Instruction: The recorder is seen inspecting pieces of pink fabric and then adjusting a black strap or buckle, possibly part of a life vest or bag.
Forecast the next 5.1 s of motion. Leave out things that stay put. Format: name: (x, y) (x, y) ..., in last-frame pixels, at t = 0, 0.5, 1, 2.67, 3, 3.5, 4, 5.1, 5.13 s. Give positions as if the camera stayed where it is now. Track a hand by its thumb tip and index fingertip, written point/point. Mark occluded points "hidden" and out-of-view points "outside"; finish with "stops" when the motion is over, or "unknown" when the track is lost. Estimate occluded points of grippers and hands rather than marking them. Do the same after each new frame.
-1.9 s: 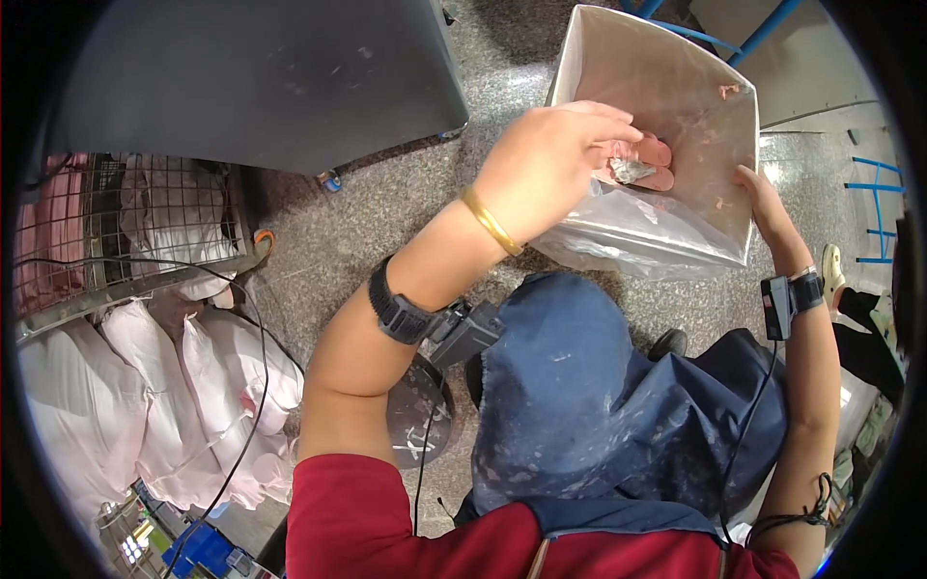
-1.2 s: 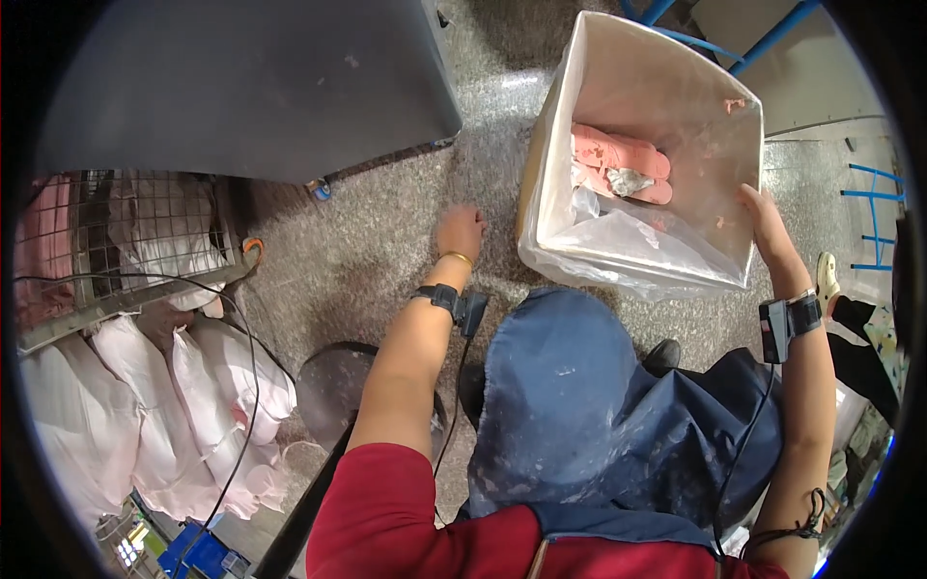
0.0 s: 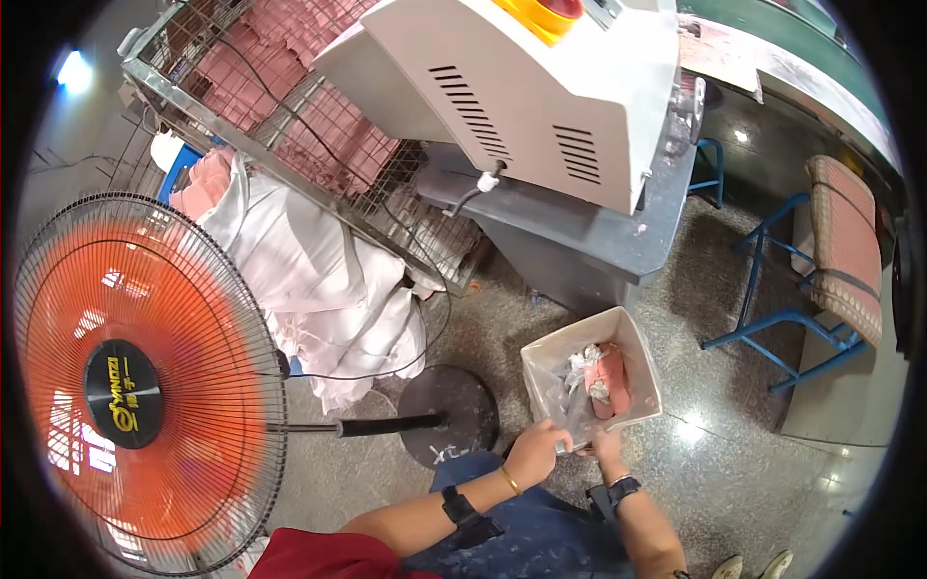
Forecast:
cardboard waste box with plastic liner: (591, 379) (511, 350) stops
left hand: (549, 446)/(567, 446) (541, 467)/(537, 466) (780, 568)/(786, 497) (676, 511)/(650, 524) (706, 456)/(686, 464) (653, 503)/(642, 491) unknown
right hand: (595, 427)/(591, 426) (533, 458)/(515, 464) (799, 434)/(738, 466) unknown

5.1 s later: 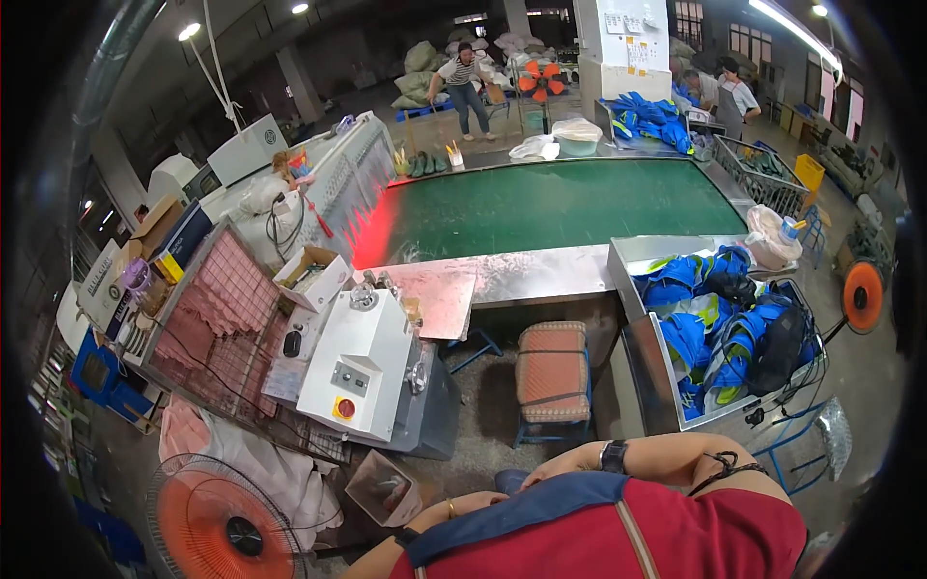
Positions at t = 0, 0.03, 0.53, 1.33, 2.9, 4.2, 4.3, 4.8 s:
black waist bag with strap: hidden hidden hidden hidden (788, 355) (697, 379) stops
left hand: (508, 512)/(513, 508) (508, 512)/(513, 509) (512, 507)/(514, 507) (517, 502)/(523, 507) (721, 533)/(708, 545) (561, 377)/(556, 376) (618, 314)/(614, 309) (637, 283)/(636, 287)
right hand: (531, 498)/(521, 499) (531, 496)/(522, 498) (540, 499)/(538, 506) (539, 504)/(543, 509) (825, 97)/(824, 101) (595, 227)/(592, 233) (583, 231)/(579, 238) (608, 210)/(605, 215)

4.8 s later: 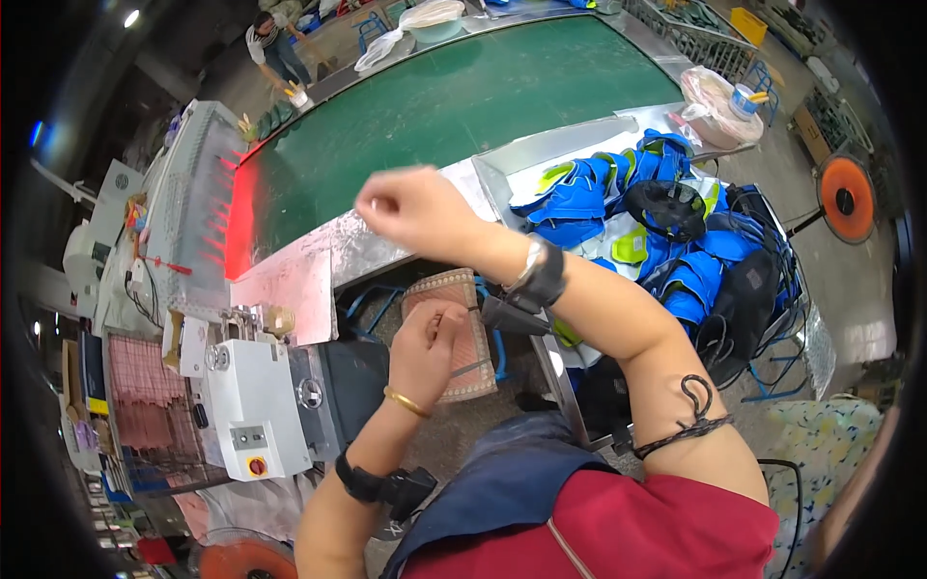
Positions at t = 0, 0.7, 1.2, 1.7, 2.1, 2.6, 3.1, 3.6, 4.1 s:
black wrist camera with strap: hidden hidden (600, 312) (576, 273) (530, 300) (512, 313) (509, 305) (514, 340) (503, 351)
left hand: (460, 309)/(462, 308) (574, 314)/(569, 262) (530, 313)/(531, 301) (515, 324)/(513, 309) (526, 325)/(515, 274) (512, 335)/(487, 304) (517, 339)/(499, 303) (523, 342)/(530, 331) (506, 352)/(512, 355)
right hand: (367, 208)/(372, 210) (637, 55)/(636, 67) (561, 77)/(555, 86) (502, 87)/(489, 98) (463, 120)/(452, 133) (439, 155)/(431, 167) (405, 241)/(410, 240) (407, 288)/(411, 281) (465, 286)/(464, 295)

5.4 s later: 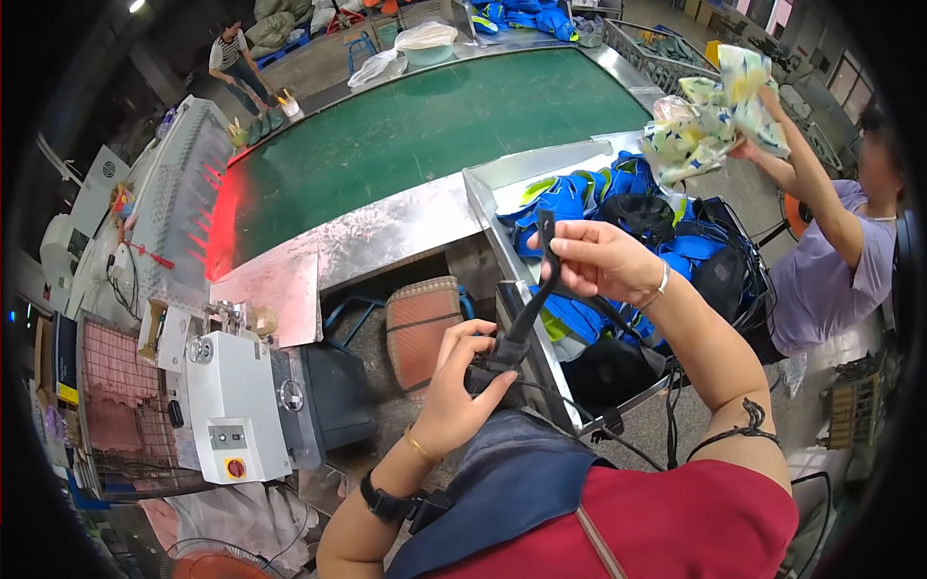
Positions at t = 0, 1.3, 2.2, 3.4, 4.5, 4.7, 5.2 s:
black wrist camera with strap: (495, 365) (515, 389) (515, 386) (522, 374) (560, 335) (558, 341) (558, 346)
left hand: (509, 377)/(499, 341) (503, 397)/(501, 340) (508, 399)/(504, 338) (517, 360)/(511, 330) (539, 318)/(532, 270) (539, 322)/(530, 279) (534, 318)/(520, 277)
right hand: (557, 241)/(537, 244) (519, 355)/(522, 383) (521, 357)/(519, 375) (517, 353)/(521, 360) (561, 299)/(568, 308) (557, 308)/(558, 315) (558, 317)/(564, 322)

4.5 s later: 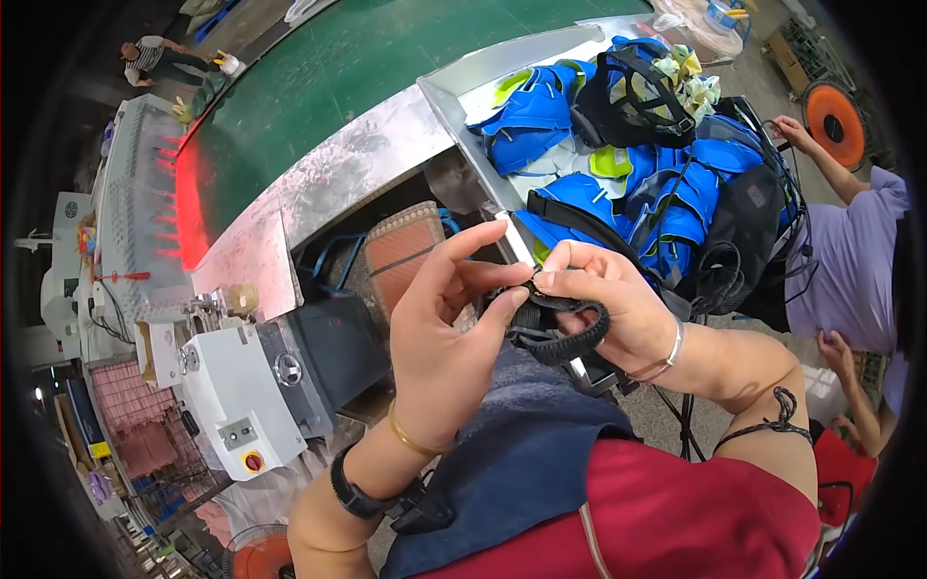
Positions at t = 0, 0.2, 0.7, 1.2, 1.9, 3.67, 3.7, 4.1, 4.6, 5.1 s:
black wrist camera with strap: (547, 326) (547, 329) (545, 345) (536, 373) (564, 364) (520, 323) (519, 322) (517, 332) (518, 333) (504, 342)
left hand: (515, 299)/(498, 229) (517, 302)/(498, 238) (506, 306)/(481, 240) (519, 353)/(518, 326) (534, 341)/(531, 338) (485, 292)/(491, 307) (484, 293)/(489, 305) (480, 315)/(473, 299) (470, 320)/(464, 308) (466, 327)/(458, 318)
right hand: (546, 271)/(558, 281) (543, 280)/(545, 287) (543, 300)/(554, 303) (542, 342)/(544, 339) (562, 340)/(560, 331) (533, 325)/(538, 286) (532, 324)/(536, 285) (522, 331)/(522, 293) (529, 331)/(526, 298) (512, 339)/(509, 303)

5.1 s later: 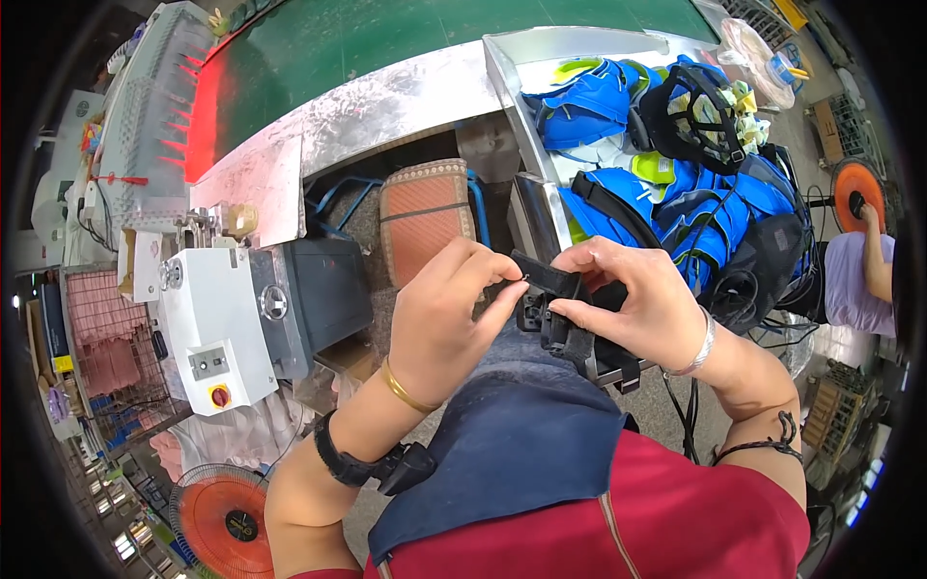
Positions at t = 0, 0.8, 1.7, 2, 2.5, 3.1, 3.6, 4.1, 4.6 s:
black wrist camera with strap: (553, 311) (605, 279) hidden hidden hidden hidden hidden hidden hidden
left hand: (512, 287)/(509, 275) (416, 346)/(415, 343) (369, 379)/(380, 370) (273, 361)/(283, 346) (212, 477)/(210, 462) outside outside outside (190, 534)/(186, 533)
right hand: (564, 309)/(569, 271) (614, 258)/(623, 237) (578, 243)/(579, 229) (351, 478)/(345, 473) (335, 543)/(328, 541) outside (351, 576)/(334, 572) outside/(335, 576) (337, 539)/(325, 528)

